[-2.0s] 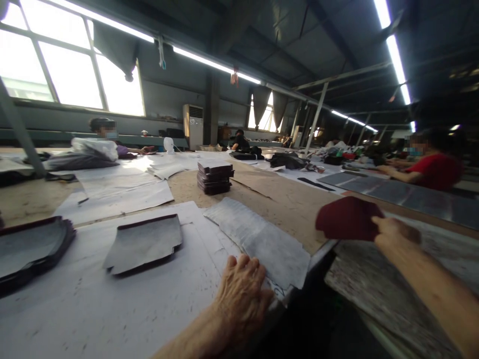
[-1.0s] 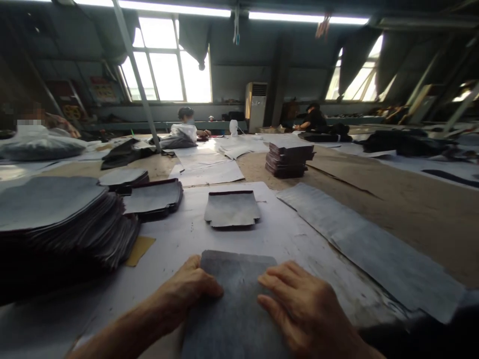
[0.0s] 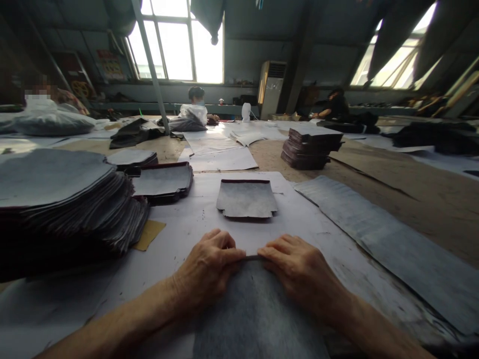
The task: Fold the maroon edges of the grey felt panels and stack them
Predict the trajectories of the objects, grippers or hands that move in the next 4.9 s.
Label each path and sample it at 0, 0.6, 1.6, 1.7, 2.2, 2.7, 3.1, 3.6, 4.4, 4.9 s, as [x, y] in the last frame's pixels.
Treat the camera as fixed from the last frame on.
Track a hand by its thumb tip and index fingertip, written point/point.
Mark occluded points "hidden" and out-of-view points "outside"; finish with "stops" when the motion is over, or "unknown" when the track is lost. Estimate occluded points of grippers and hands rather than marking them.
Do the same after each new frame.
grey felt panel with maroon backing: [253, 309] [251, 308] [238, 309] [238, 309] [242, 306] [236, 305] [233, 306] [230, 299] [247, 304] [265, 310]
left hand: [235, 262]/[249, 261] [230, 267]/[249, 269] [213, 261]/[234, 261] [213, 264]/[234, 263] [213, 265]/[233, 262] [203, 256]/[222, 255] [202, 262]/[219, 261] [190, 289]/[215, 275] [193, 278]/[216, 274] [252, 266]/[267, 254]
right hand: [269, 259]/[257, 257] [271, 272]/[257, 266] [265, 270]/[244, 257] [264, 269]/[242, 257] [276, 269]/[256, 262] [245, 274]/[225, 264] [240, 277]/[220, 267] [247, 277]/[215, 261] [286, 266]/[269, 261] [309, 288]/[288, 279]

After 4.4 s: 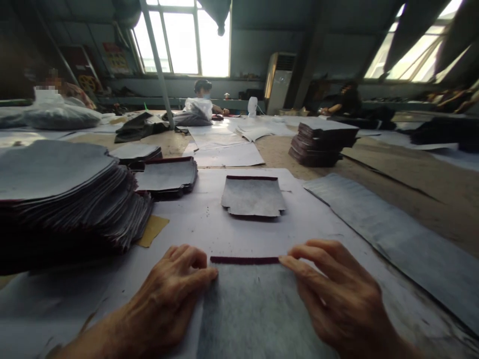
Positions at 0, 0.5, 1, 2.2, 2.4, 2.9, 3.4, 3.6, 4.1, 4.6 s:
grey felt panel with maroon backing: [254, 311] [274, 317] [279, 313] [279, 309] [281, 311] [280, 312] [270, 311] stops
left hand: [197, 279]/[222, 276] [260, 269]/[276, 257] [285, 266]/[296, 276] [283, 267]/[295, 273] [285, 267]/[296, 273] [278, 271]/[305, 271] [274, 267]/[283, 257] [274, 267]/[282, 257] [275, 267]/[286, 258] [277, 267]/[293, 261]
right hand: [298, 271]/[279, 265] [322, 296]/[299, 285] [323, 290]/[300, 285] [320, 266]/[305, 257] [333, 288]/[307, 274] [329, 292]/[303, 274] [334, 278]/[317, 264] [315, 265]/[297, 260] [293, 254]/[288, 254] [335, 277]/[311, 266]

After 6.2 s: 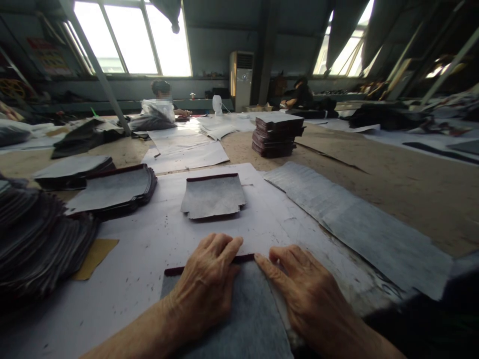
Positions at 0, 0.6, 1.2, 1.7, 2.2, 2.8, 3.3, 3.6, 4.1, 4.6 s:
grey felt panel with maroon backing: [232, 317] [233, 316] [230, 313] [230, 309] [232, 307] [234, 311] [239, 322] [237, 322] [233, 307] [233, 304]
left hand: [229, 266]/[248, 245] [233, 266]/[245, 265] [235, 260]/[242, 255] [237, 260]/[242, 263] [239, 261]/[243, 264] [241, 258]/[254, 256] [248, 267]/[256, 269] [242, 261]/[249, 267] [245, 250]/[256, 242] [254, 255]/[262, 255]
right hand: [283, 274]/[258, 259] [284, 278]/[261, 273] [286, 278]/[262, 273] [281, 271]/[267, 265] [266, 261]/[257, 261] [263, 258]/[266, 272] [261, 262]/[263, 276] [261, 263]/[266, 279] [266, 259]/[266, 272] [265, 259]/[265, 271]

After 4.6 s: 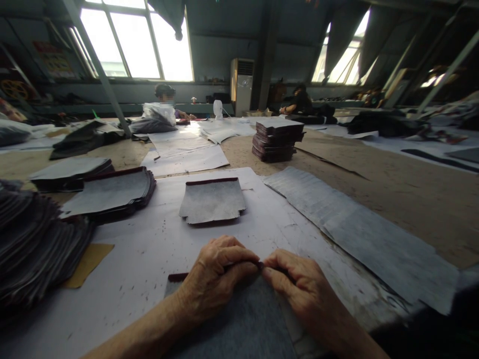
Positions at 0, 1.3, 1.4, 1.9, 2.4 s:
grey felt panel with maroon backing: [232, 317] [232, 322] [233, 321] [236, 320] [238, 328]
left hand: [255, 263]/[262, 264] [253, 261]/[250, 278] [254, 258]/[253, 274] [242, 267]/[253, 274] [240, 273]/[254, 275]
right hand: [266, 268]/[265, 280] [265, 271]/[275, 291] [267, 269]/[273, 288] [265, 265]/[266, 269] [283, 282]/[256, 267]

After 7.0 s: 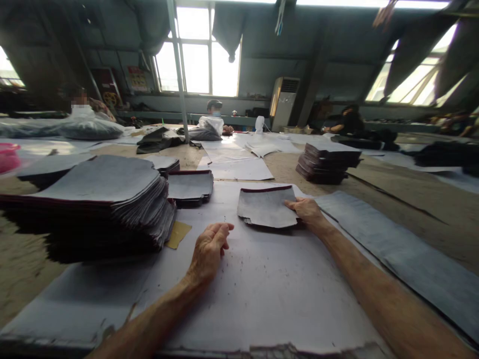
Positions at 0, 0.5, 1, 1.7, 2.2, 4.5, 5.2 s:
grey felt panel with maroon backing: [445, 287] [445, 287] [445, 287] [445, 287] outside [323, 301] [285, 306]
left hand: [228, 223]/[233, 229] [237, 231]/[242, 239] [240, 235]/[242, 244] [256, 257]/[250, 259] [319, 306]/[335, 293] [283, 276]/[281, 277] [257, 262]/[267, 257]
right hand: [283, 196]/[282, 196] [284, 202]/[288, 201] [280, 204]/[288, 198] [448, 318]/[448, 307] [477, 322]/[468, 335] [311, 299]/[303, 297] [296, 269]/[286, 259]

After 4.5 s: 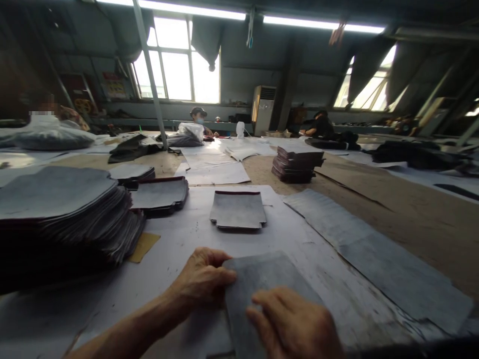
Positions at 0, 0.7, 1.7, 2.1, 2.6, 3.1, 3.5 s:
grey felt panel with maroon backing: [266, 294] [242, 303] [238, 285] [237, 290] [249, 300] [262, 297] [271, 301]
left hand: [240, 275]/[242, 277] [224, 264]/[235, 258] [225, 263]/[241, 267] [226, 264]/[242, 267] [233, 264]/[248, 253] [238, 271]/[259, 261] [264, 270]/[277, 269]
right hand: [265, 294]/[258, 294] [262, 267]/[253, 258] [266, 270]/[252, 268] [264, 270]/[247, 263] [262, 274]/[248, 267] [303, 284]/[284, 273] [304, 293]/[282, 280]

